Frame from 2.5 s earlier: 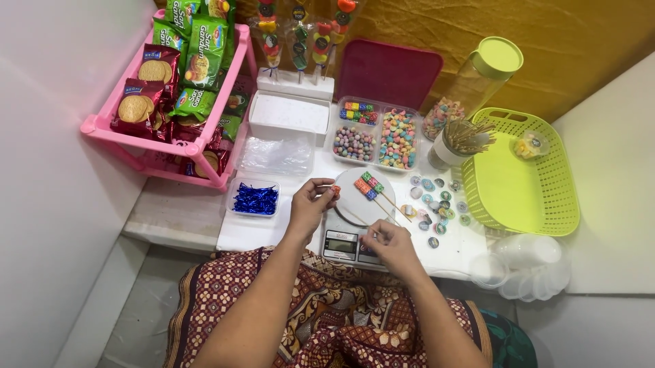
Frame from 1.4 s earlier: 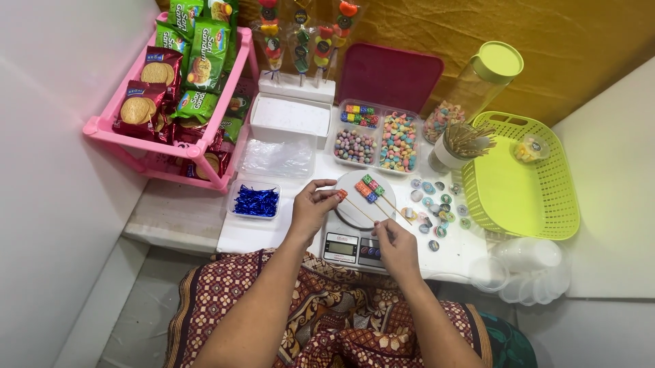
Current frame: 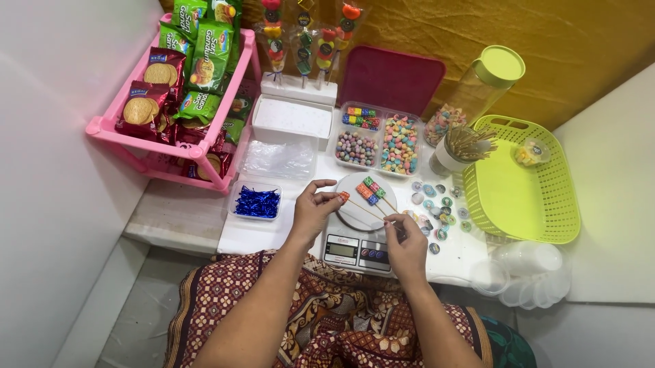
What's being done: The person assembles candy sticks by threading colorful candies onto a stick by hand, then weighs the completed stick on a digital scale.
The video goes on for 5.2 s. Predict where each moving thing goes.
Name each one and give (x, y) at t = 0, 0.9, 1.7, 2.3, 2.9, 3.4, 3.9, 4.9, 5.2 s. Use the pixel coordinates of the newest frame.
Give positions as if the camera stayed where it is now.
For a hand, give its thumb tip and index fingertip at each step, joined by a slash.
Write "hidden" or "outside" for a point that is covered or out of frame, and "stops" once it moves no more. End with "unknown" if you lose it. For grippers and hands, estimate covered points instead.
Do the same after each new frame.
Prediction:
orange cube candy: (345, 195) (351, 202) (364, 203) (361, 207) stops
left hand: (343, 200)/(334, 184) (348, 207)/(341, 188) (338, 209)/(342, 179) (330, 189)/(334, 175) (336, 196)/(325, 173) (340, 195)/(330, 178) (342, 197)/(334, 181) (347, 202)/(338, 184) (349, 203)/(341, 185)

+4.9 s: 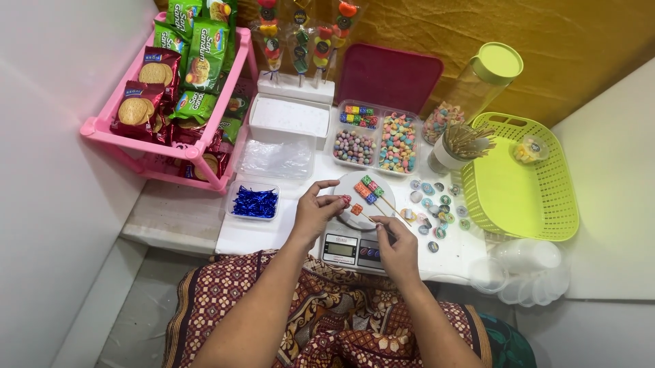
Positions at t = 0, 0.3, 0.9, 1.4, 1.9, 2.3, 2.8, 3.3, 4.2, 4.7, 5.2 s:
left hand: (346, 202)/(337, 183) (347, 203)/(339, 184) (351, 204)/(342, 185) (352, 205)/(343, 186) (353, 209)/(345, 187) (351, 207)/(343, 185) (350, 206)/(342, 184) (352, 206)/(344, 183) (358, 128)/(358, 117) (351, 115)/(355, 109) (353, 117)/(354, 112)

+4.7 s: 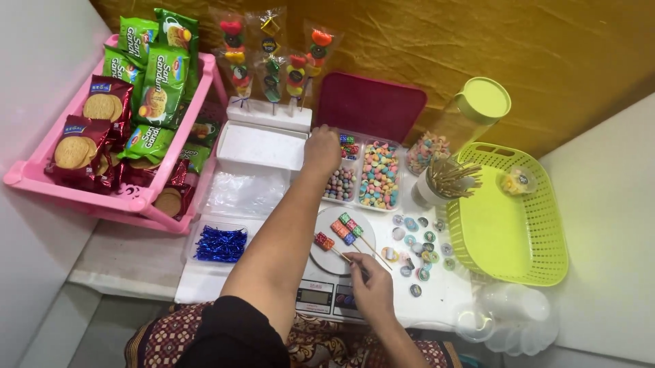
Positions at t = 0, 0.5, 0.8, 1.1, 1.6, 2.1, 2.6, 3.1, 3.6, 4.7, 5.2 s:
orange cube candy: (327, 243) (328, 245) (327, 246) (328, 248) (335, 246) (332, 254) stops
red cube candy: (320, 238) (321, 240) (320, 241) (321, 242) (327, 240) (324, 248) stops
green cube candy: hidden hidden hidden (334, 159) (308, 218) (310, 231) (313, 234) (319, 240) stops
left hand: (329, 145)/(334, 138) (331, 147)/(333, 141) (336, 147)/(343, 145) (331, 163)/(336, 149) (306, 228)/(305, 204) (307, 240)/(303, 225) (308, 241)/(305, 227) (316, 247)/(312, 231) (320, 251)/(312, 233) (322, 252)/(316, 238) (322, 251)/(317, 239)
right hand: (353, 267)/(345, 254) (354, 267)/(346, 256) (354, 267)/(346, 256) (354, 269)/(346, 257) (360, 268)/(352, 259) (359, 275)/(350, 267) stops

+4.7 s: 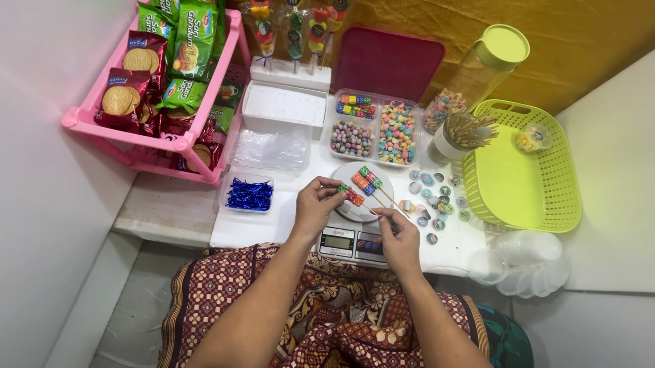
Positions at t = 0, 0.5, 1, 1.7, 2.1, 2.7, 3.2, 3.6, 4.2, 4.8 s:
left hand: (347, 196)/(340, 185) (346, 196)/(341, 186) (343, 193)/(334, 178) (334, 187)/(333, 178) (335, 188)/(334, 179) (336, 189)/(335, 179) (339, 189)/(338, 178) (338, 188)/(337, 178) (337, 191)/(339, 182) (361, 150)/(364, 138)
right hand: (383, 218)/(374, 213) (383, 218)/(373, 211) (378, 218)/(371, 209) (385, 220)/(378, 210) (384, 222)/(383, 214) (381, 219)/(385, 213) (470, 145)/(465, 145) (471, 122)/(474, 119) (505, 169)/(521, 162) (416, 219)/(414, 200)

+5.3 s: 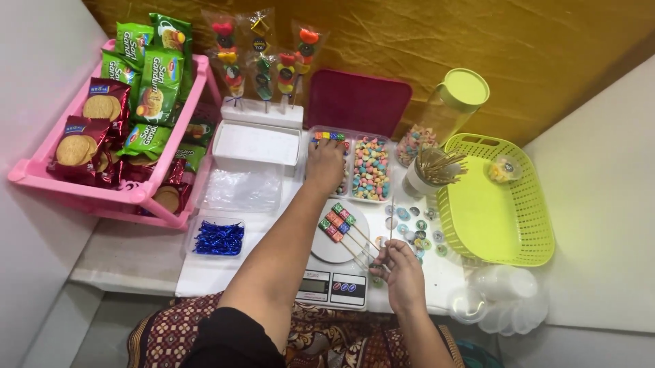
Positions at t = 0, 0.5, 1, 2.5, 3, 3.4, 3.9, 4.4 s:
wooden skewer stick: (392, 223) (377, 232) (337, 240) (328, 254) stops
blue cube candy: hidden (337, 165) (309, 235) (303, 228) (302, 226) (302, 226) (309, 230) (311, 234)
left hand: (341, 161)/(341, 149) (339, 172)/(342, 159) (309, 237)/(309, 224) (301, 231)/(295, 226) (298, 228)/(296, 224) (298, 227)/(294, 225) (308, 233)/(299, 224) (312, 235)/(302, 225)
right hand: (392, 250)/(386, 243) (378, 259)/(377, 237) (356, 273)/(348, 262) (352, 282)/(341, 272) stops

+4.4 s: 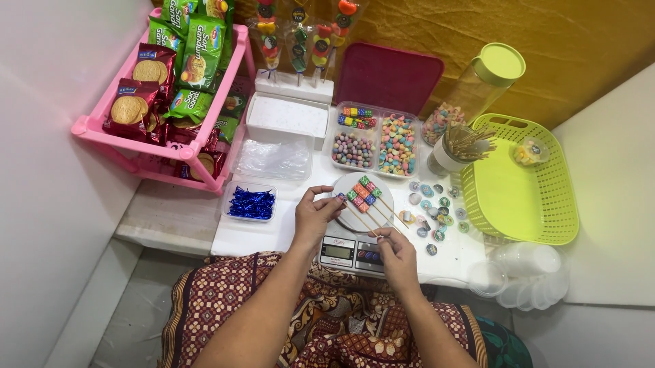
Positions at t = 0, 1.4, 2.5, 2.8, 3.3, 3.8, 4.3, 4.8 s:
blue cube candy: (341, 198) (352, 207) (361, 211) stops
left hand: (342, 199)/(332, 190) (354, 209)/(345, 197) (363, 210)/(353, 196) (361, 213)/(352, 198) (361, 213)/(347, 191) (353, 204)/(349, 189) (360, 212)/(349, 191) (359, 213)/(348, 191)

